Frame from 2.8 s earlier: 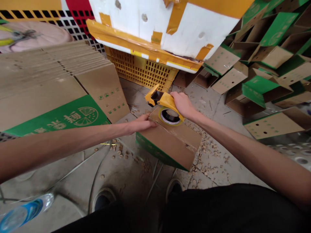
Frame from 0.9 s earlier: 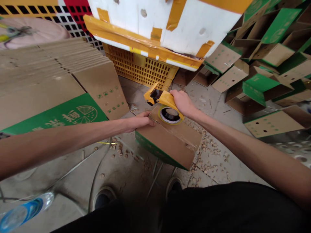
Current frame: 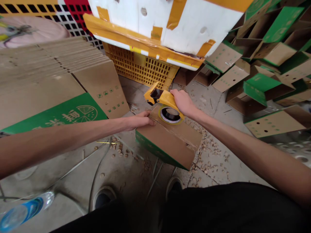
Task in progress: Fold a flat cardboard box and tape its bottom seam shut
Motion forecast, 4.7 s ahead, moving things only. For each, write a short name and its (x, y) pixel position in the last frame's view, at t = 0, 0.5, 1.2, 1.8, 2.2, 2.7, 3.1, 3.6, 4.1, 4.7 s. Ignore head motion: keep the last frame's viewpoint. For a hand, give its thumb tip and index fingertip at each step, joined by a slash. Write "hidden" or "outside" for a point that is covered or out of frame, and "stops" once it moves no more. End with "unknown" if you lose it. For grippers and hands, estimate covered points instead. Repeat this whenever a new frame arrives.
left hand: (158, 125)/(159, 118) (155, 122)/(156, 114) (153, 121)/(154, 114) (155, 123)/(154, 115) (158, 124)/(155, 116) (161, 122)/(157, 118) (164, 119)/(157, 115) (159, 121)/(156, 117) (163, 120)/(158, 115) (163, 121)/(158, 115)
right hand: (172, 90)/(172, 100) (171, 91)/(171, 100) (171, 90)/(172, 100) (172, 89)/(172, 100) (172, 89)/(172, 100) (178, 88)/(177, 98) stops

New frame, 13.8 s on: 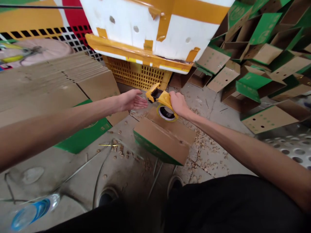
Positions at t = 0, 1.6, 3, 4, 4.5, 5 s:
yellow tape dispenser: (163, 102) (162, 107) (191, 124) (197, 139) stops
left hand: (143, 94)/(149, 100) (146, 99)/(146, 102) (123, 85)/(120, 91) (128, 94)/(121, 101) unknown
right hand: (172, 91)/(167, 101) (168, 95)/(166, 103) (191, 107)/(203, 124) (200, 127)/(206, 142) (201, 128)/(208, 144) (201, 130)/(206, 146)

